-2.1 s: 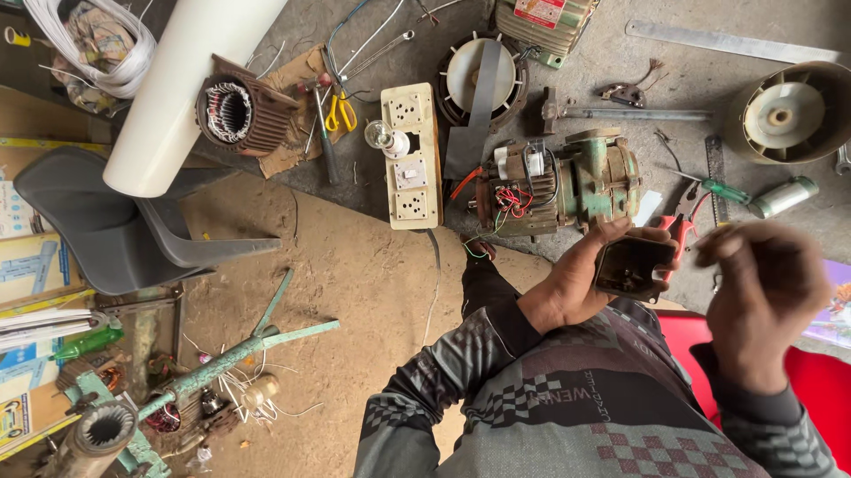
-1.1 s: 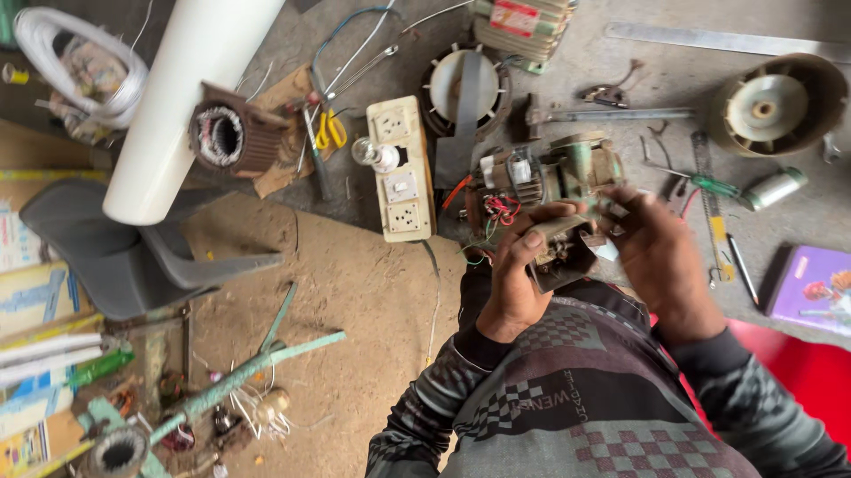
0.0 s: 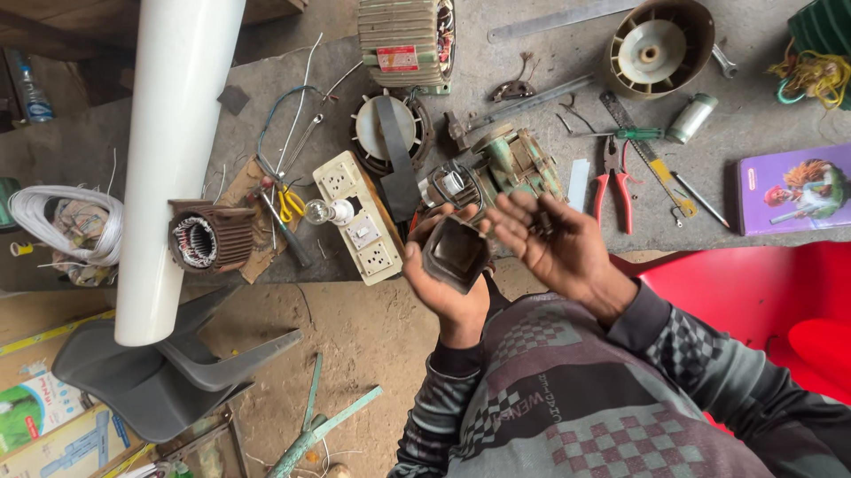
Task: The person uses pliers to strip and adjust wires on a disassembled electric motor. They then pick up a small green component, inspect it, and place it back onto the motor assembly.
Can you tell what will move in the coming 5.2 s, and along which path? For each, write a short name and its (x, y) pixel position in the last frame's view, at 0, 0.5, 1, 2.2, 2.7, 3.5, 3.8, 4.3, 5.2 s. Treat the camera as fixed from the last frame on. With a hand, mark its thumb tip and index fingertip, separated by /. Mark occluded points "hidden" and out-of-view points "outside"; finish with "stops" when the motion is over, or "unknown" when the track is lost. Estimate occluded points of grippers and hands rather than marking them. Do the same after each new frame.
small green terminal box cover: (455, 254) (512, 249) (564, 227) (515, 228) (570, 212) (540, 241) (511, 238) (491, 246) (405, 285)
handful of small dark screws: (541, 226) (566, 213) hidden hidden hidden hidden hidden hidden (544, 126)
left hand: (408, 246)/(441, 219) (496, 218)/(523, 207) (588, 226)/(576, 210) (501, 196)/(511, 191) (584, 211)/(580, 195) (533, 206)/(543, 194) (458, 209)/(504, 190) (429, 222)/(482, 213) (351, 269)/(388, 248)
right hand: (544, 188)/(508, 192) (571, 180)/(526, 171) (578, 191)/(539, 179) (610, 150)/(576, 169) (600, 181)/(587, 210) (603, 198)/(587, 197) (600, 138)/(592, 139) (571, 98)/(585, 96) (483, 233)/(494, 259)

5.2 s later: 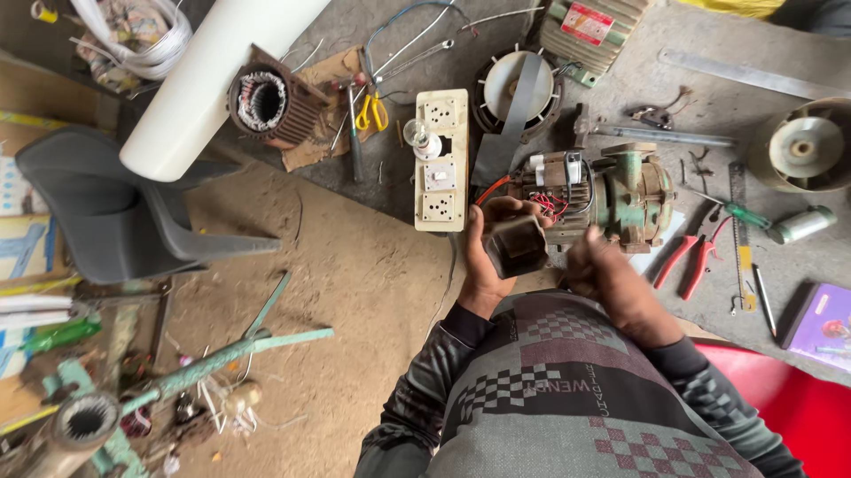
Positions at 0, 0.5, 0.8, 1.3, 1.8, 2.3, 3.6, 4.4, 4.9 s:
small green terminal box cover: (516, 247) (536, 241) (517, 269) (504, 241) (535, 243) (537, 261) (531, 236) (541, 238) (542, 245)
left hand: (470, 205)/(515, 204) (504, 228)/(536, 226) (490, 266)/(505, 253) (506, 269)/(492, 220) (505, 246)/(506, 220) (520, 282)/(527, 251) (521, 256)/(526, 242) (521, 254)/(535, 249) (519, 239)/(532, 231)
right hand: (594, 236)/(590, 265) (555, 266)/(568, 259) (537, 280)/(548, 273) (554, 263)/(546, 279) (564, 255)/(546, 260) (571, 242)/(555, 253) (557, 256)/(549, 255) (549, 258)/(554, 236) (536, 268)/(556, 213)

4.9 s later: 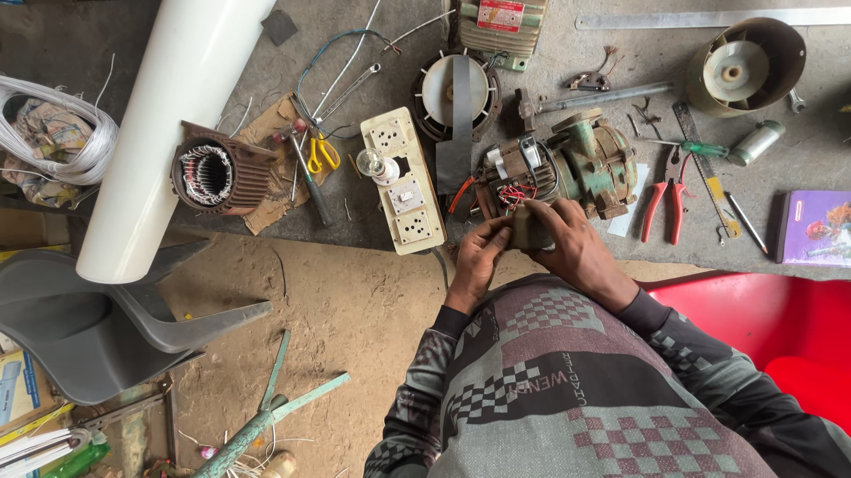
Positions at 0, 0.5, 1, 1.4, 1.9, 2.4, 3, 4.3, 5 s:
small green terminal box cover: (528, 230) (493, 216) (513, 229) (522, 241) (515, 240) (521, 245) (505, 241) (449, 294) (437, 272)
left hand: (505, 231)/(514, 220) (475, 229)/(481, 216) (498, 237)/(503, 225) (495, 232)/(512, 228) (502, 242)/(516, 227) (506, 251)/(512, 219) (496, 246)/(495, 224) (437, 281)/(443, 280) (433, 244)/(437, 258)
right hand: (529, 254)/(533, 195) (535, 257)/(545, 220) (541, 236)/(532, 238) (550, 231)/(547, 249) (571, 235)/(559, 229) (552, 266)/(545, 261) (644, 214)/(573, 218) (526, 263)/(529, 273) (529, 249)/(529, 262)

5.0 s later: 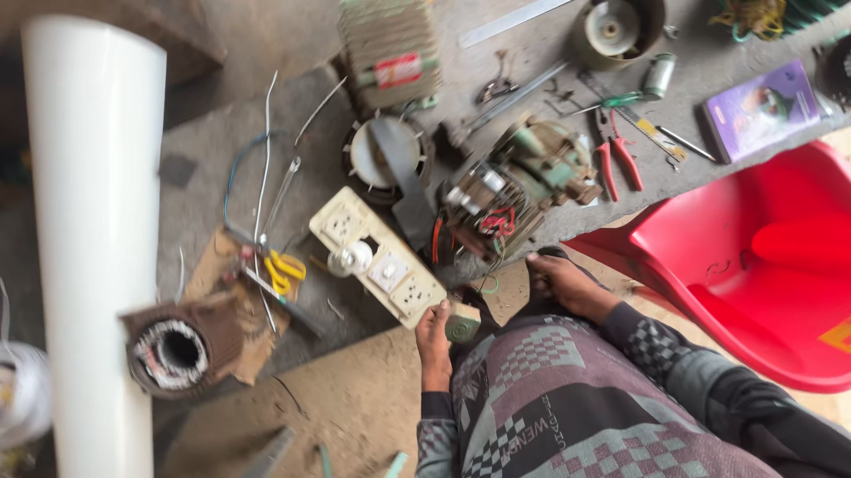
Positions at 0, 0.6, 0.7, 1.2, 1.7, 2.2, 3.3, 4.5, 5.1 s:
small green terminal box cover: (460, 323) (470, 303) (477, 307) (508, 328) (510, 328) (520, 332) (523, 355) (527, 346) (535, 324)
cream plastic fan impeller: (612, 28) (612, 28) (612, 28) (612, 28) (612, 28) (619, 23) (511, 57) (520, 50) (520, 50)
left hand: (443, 299)/(451, 309) (441, 288)/(462, 292) (458, 291)/(466, 295) (483, 313)/(502, 314) (483, 317)/(500, 314) (493, 320)/(511, 324) (492, 342)/(512, 338) (499, 337)/(517, 332) (506, 314)/(517, 309)
right hand: (534, 258)/(541, 270) (664, 142)/(657, 162) (686, 98)/(677, 121) outside outside (624, 9)/outside (521, 63)/(529, 36) (616, 45)/(620, 50) (660, 37)/(661, 40)

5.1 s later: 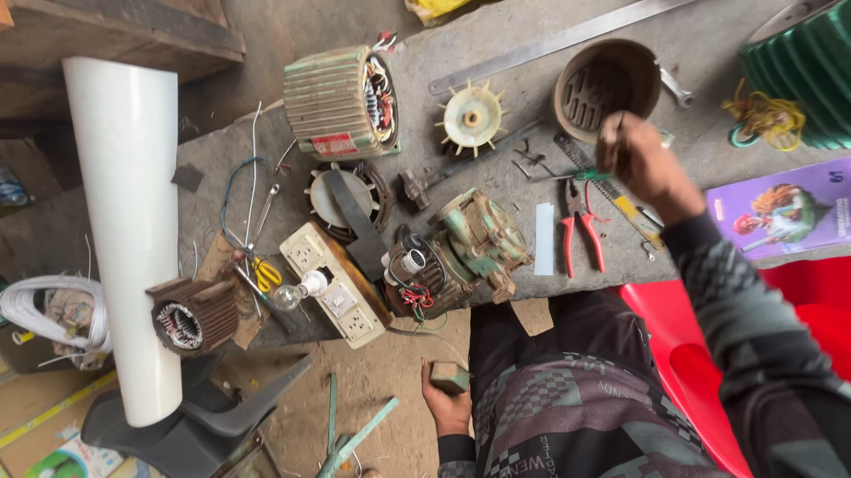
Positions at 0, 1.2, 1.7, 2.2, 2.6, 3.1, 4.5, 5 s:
small green terminal box cover: (449, 377) (538, 165) (522, 168) (522, 168) (522, 168) (522, 168) (493, 278) (479, 280)
left hand: (422, 364)/(435, 361) (539, 135)/(511, 156) (550, 287)/(553, 285) (504, 333)/(509, 328) (506, 322)/(509, 315) outside (459, 301)/(429, 279) (454, 287)/(435, 282)
right hand: (605, 147)/(608, 148) (638, 252)/(628, 269) (535, 208)/(529, 197) (542, 212)/(528, 200) (583, 194)/(573, 181) (548, 209)/(543, 195) (489, 306)/(500, 256) (475, 311)/(481, 264)

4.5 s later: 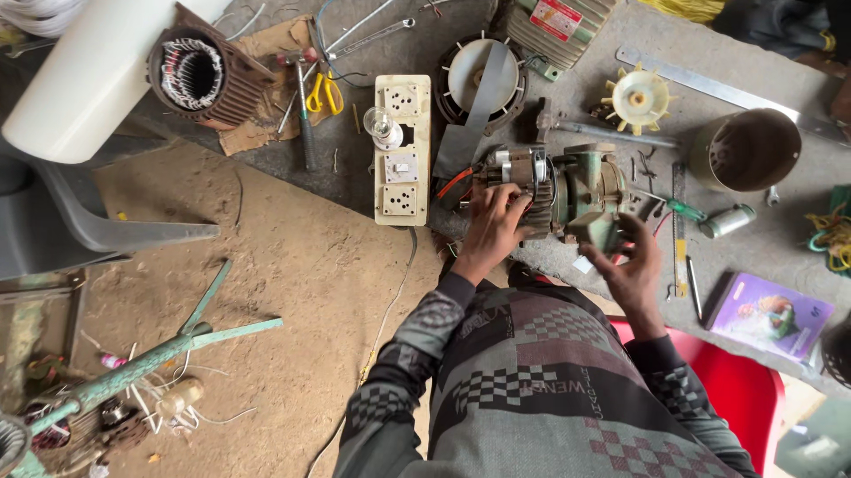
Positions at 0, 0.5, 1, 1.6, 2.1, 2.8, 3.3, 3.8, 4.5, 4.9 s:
small green terminal box cover: (596, 231) (591, 223) (529, 246) (468, 237) (465, 221) (493, 244) (477, 219) (476, 206) (483, 209) (508, 190)
left hand: (532, 236)/(527, 200) (539, 221)/(526, 207) (532, 259)/(524, 222) (472, 244)/(463, 225) (462, 221)/(459, 211) (501, 210)/(495, 224) (465, 195)/(487, 202) (457, 181)/(483, 186) (460, 189)/(484, 194) (502, 186)/(497, 185)
right hand: (583, 250)/(619, 215) (581, 243)/(601, 211) (531, 278)/(540, 229) (530, 195)/(566, 175) (545, 198)/(543, 197) (535, 210)/(539, 207) (532, 209)/(526, 210) (533, 219)/(543, 214) (531, 221)/(530, 213) (527, 224)/(518, 217)

